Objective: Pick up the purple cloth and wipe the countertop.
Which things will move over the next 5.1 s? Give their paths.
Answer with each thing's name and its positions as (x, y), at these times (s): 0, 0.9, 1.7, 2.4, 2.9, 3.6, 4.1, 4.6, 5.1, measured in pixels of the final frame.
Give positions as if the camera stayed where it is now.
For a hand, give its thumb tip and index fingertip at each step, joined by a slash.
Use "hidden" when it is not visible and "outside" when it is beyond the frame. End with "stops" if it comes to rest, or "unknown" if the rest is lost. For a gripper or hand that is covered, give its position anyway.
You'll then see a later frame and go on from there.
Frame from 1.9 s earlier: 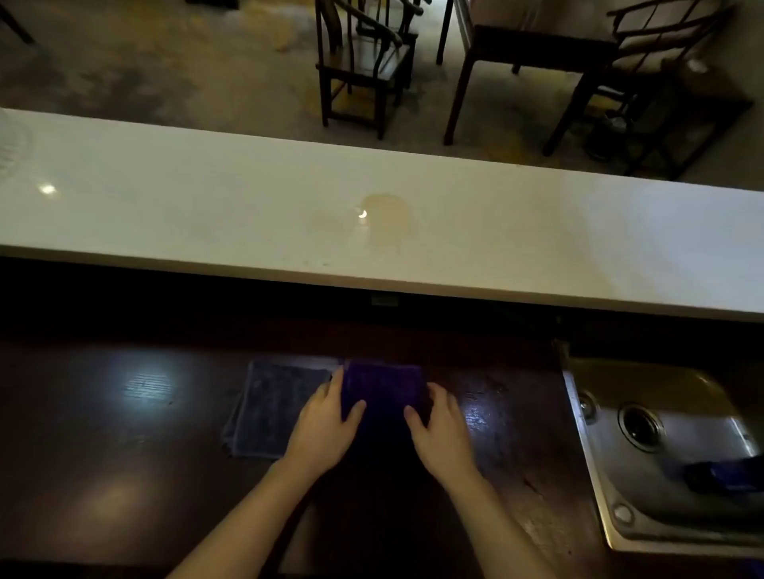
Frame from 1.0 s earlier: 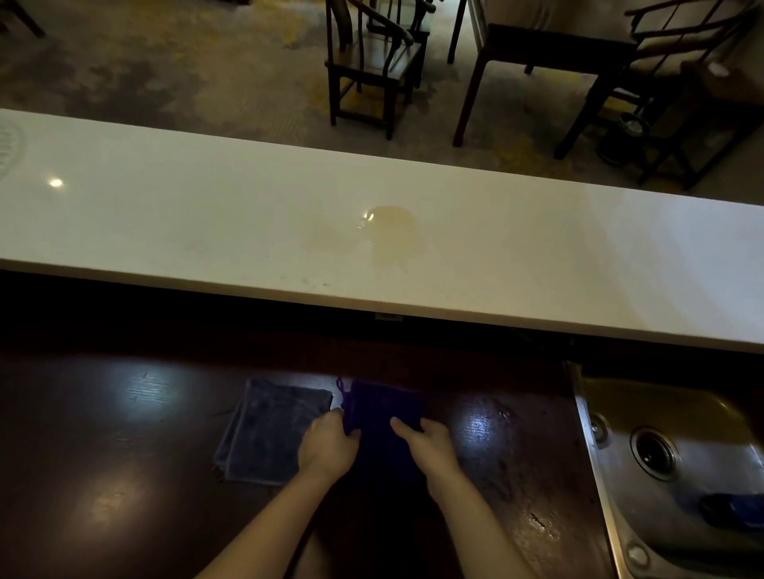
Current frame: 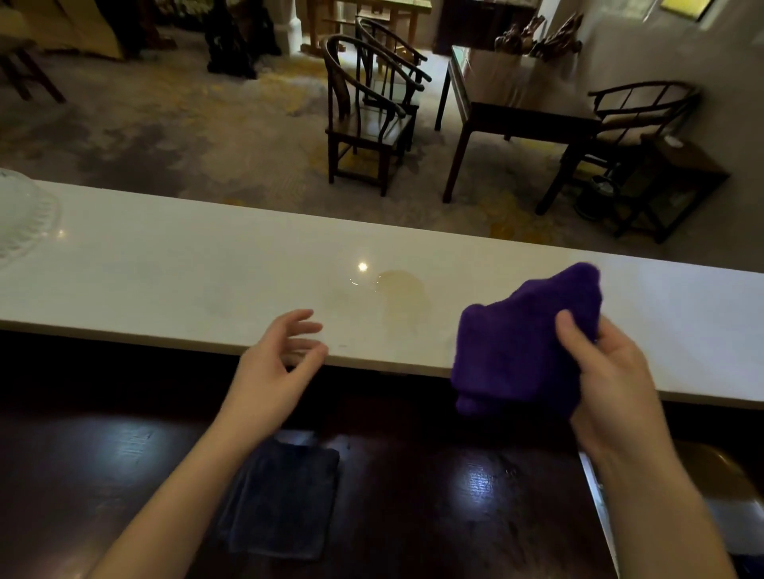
purple cloth: (525, 344) (443, 320) (323, 304) (478, 298) (434, 277) (317, 295) (404, 324) (479, 302) (435, 273)
left hand: (325, 349)/(315, 314) (280, 347)/(264, 324) (277, 353)/(256, 315) (276, 355)/(254, 324) (275, 355)/(255, 323) (275, 356)/(259, 315) (277, 353)/(256, 324) stops
right hand: (560, 312)/(544, 297) (403, 316)/(405, 300) (286, 330)/(284, 289) (439, 287)/(446, 267) (394, 264)/(401, 249) (273, 322)/(269, 293) (370, 350)/(361, 315) (438, 291)/(445, 269) (393, 264)/(399, 248)

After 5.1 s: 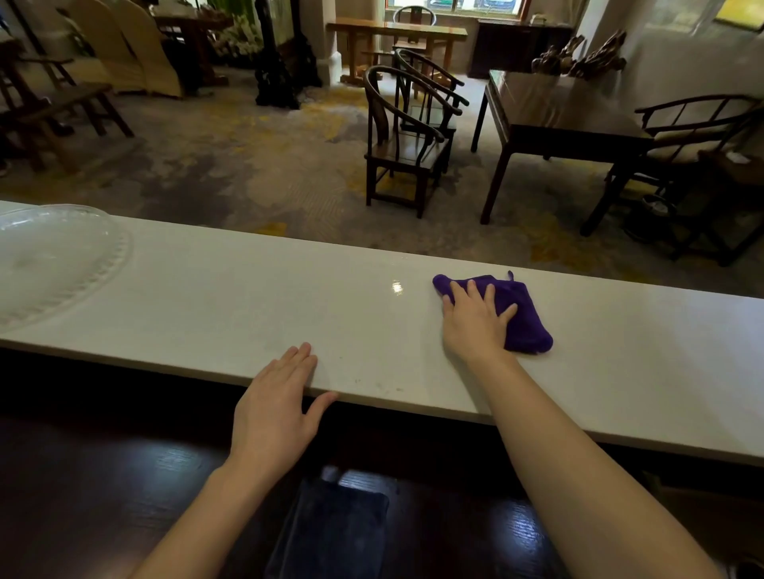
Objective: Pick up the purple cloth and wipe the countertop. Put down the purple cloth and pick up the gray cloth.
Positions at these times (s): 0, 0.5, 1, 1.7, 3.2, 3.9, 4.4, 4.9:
purple cloth: (497, 313) (400, 311) (391, 360) (423, 380) (473, 569) (466, 568) stops
gray cloth: (332, 531) (332, 531) (332, 531) (332, 531) (332, 531) (342, 544) (338, 541) (325, 511)
left hand: (332, 398)/(311, 362) (331, 398)/(311, 361) (332, 395)/(310, 359) (349, 337)/(389, 346) (434, 547)/(434, 498) (316, 538)/(292, 511) (314, 530)/(295, 524) (293, 500)/(283, 490)
right hand: (449, 301)/(454, 283) (354, 323)/(351, 301) (353, 395)/(335, 362) (462, 329)/(428, 318) (503, 550)/(502, 532) (386, 544)/(395, 515) (345, 531)/(363, 531) (336, 496)/(339, 482)

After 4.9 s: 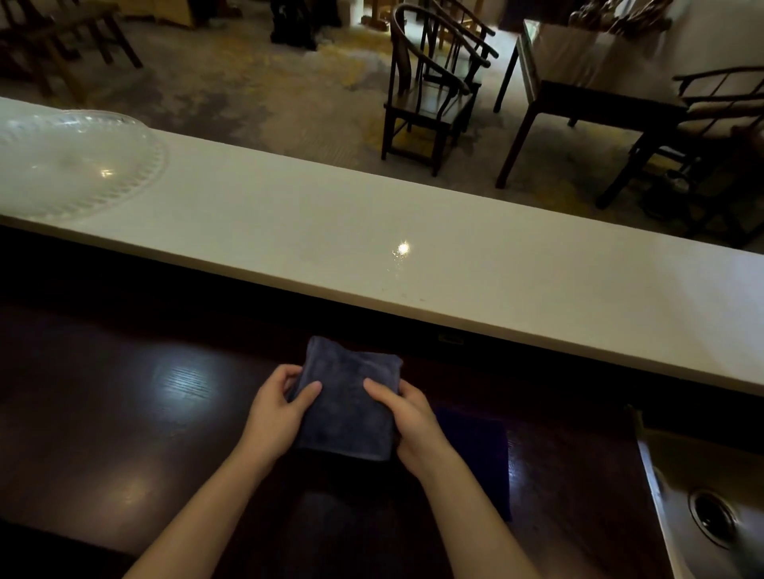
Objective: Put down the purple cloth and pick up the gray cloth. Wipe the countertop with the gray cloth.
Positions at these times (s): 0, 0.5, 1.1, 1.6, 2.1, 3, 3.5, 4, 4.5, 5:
gray cloth: (347, 400) (397, 322) (580, 286) (597, 318) (433, 282) (454, 232) (593, 264) (483, 232) (375, 247) (497, 279)
left hand: (322, 385)/(313, 377) (361, 301)/(352, 285) (351, 289)/(337, 267) (346, 297)/(331, 276) (345, 303)/(331, 281) (339, 302)/(331, 277) (341, 303)/(332, 278) (339, 305)/(333, 274) (339, 304)/(331, 272) (342, 308)/(333, 277)
right hand: (362, 382)/(362, 375) (415, 300)/(399, 290) (597, 264)/(583, 263) (551, 326)/(577, 291) (391, 298)/(410, 256) (435, 239)/(423, 212) (571, 267)/(566, 237) (453, 228)/(451, 214) (345, 261)/(339, 236) (481, 301)/(469, 262)

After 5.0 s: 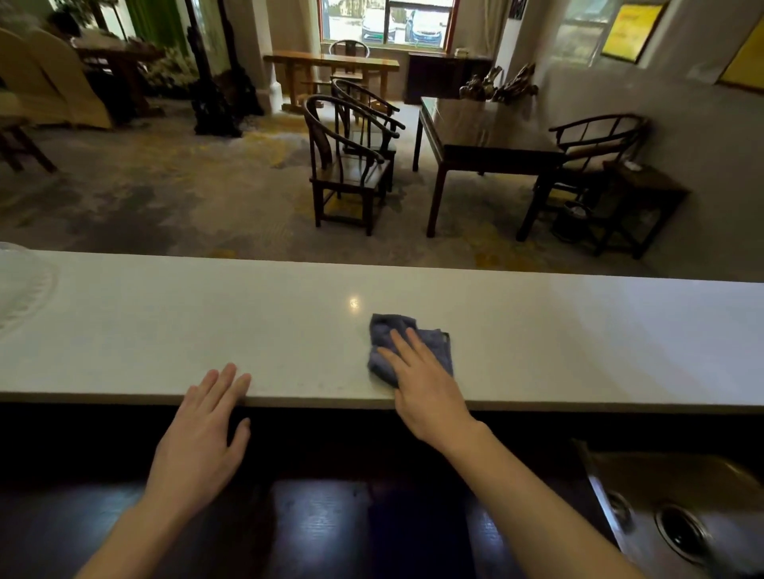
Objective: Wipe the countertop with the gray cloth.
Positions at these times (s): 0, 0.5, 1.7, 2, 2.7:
gray cloth: (409, 352) (443, 317) (306, 347) (321, 353) (319, 536)
left hand: (249, 422)/(243, 384) (249, 428)/(243, 384) (260, 350)/(264, 333) (272, 349)/(290, 336) (287, 527)/(287, 493)
right hand: (400, 377)/(382, 339) (417, 319)/(414, 296) (327, 294)/(303, 301) (362, 289)/(327, 301) (355, 509)/(353, 492)

